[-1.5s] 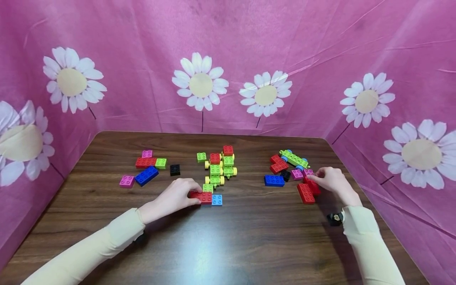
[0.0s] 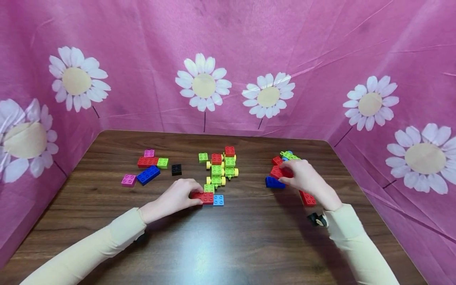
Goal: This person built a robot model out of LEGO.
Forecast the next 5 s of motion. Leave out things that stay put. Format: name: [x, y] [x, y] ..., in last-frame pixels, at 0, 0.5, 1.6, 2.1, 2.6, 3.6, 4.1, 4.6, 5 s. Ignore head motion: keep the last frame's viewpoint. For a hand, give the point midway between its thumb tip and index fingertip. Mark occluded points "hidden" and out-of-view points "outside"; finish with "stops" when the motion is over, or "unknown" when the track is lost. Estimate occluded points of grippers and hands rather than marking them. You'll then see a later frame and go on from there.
long red brick: [281, 173] [243, 188] [225, 198] [224, 198] [224, 198] [224, 199] [230, 201] [234, 201] [239, 201]
long red brick: [203, 198] [203, 198] [203, 198] [203, 198] [203, 198] [203, 198] [210, 201] [215, 202] [220, 203]
light blue brick: [217, 200] [217, 200] hidden hidden hidden hidden [220, 208] [224, 208] [229, 208]
left hand: [206, 200] [206, 200] [208, 202] [209, 201] [210, 201] [213, 193] [218, 159] [222, 160] [222, 163]
right hand: [286, 176] [245, 190] [224, 200] [224, 202] [224, 202] [224, 201] [231, 203] [234, 204] [239, 204]

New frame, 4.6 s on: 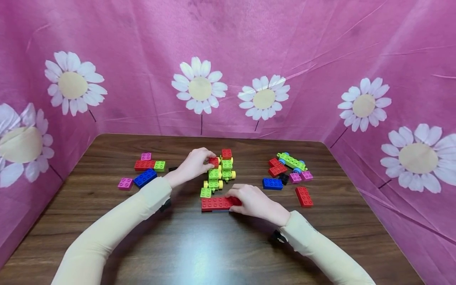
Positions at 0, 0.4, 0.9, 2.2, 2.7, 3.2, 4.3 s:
long red brick: [231, 203] [236, 203] [243, 202] [230, 169] stops
long red brick: [212, 204] [216, 205] [221, 204] [209, 169] stops
light blue brick: [221, 211] [226, 210] [232, 210] [219, 175] stops
green yellow-wheeled base with red and green bricks: [213, 176] [214, 176] [206, 180] [202, 188] stops
small lime green brick: [206, 193] [206, 195] [201, 201] [194, 210] stops
left hand: [219, 162] [218, 165] [212, 168] [206, 172] [213, 173] stops
right hand: [231, 206] [236, 206] [242, 204] [231, 172] [226, 173] [226, 172] [235, 156]

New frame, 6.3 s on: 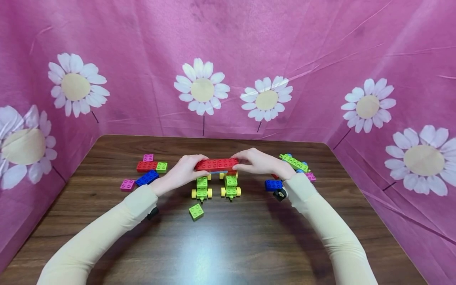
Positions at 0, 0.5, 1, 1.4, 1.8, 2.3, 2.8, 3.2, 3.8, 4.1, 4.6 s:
left hand: [213, 168] [207, 167] [206, 166] [209, 165] [209, 164] [210, 165] [209, 165] [211, 166] [211, 167] [210, 166] [193, 165]

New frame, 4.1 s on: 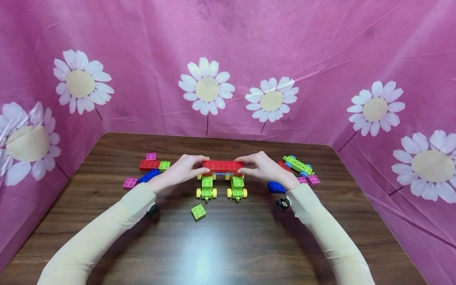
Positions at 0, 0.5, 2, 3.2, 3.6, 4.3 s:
small black brick: hidden [179, 176] [180, 169] [195, 158] [200, 160] [203, 162]
left hand: [213, 167] [196, 165] [185, 170] [200, 159] [205, 161] [207, 163]
right hand: [240, 168] [241, 168] [241, 168] [231, 169] stops

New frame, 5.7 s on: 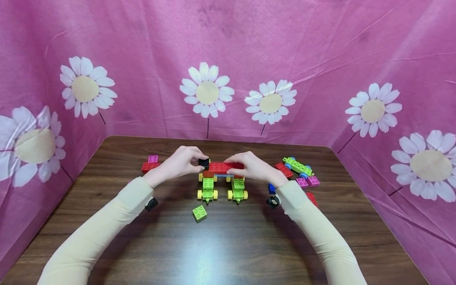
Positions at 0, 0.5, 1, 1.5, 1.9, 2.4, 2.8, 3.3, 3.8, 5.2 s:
right hand: [229, 170] [229, 170] [229, 170] [229, 170] [230, 170] [243, 170] [244, 171] [267, 164] [295, 176] [299, 189]

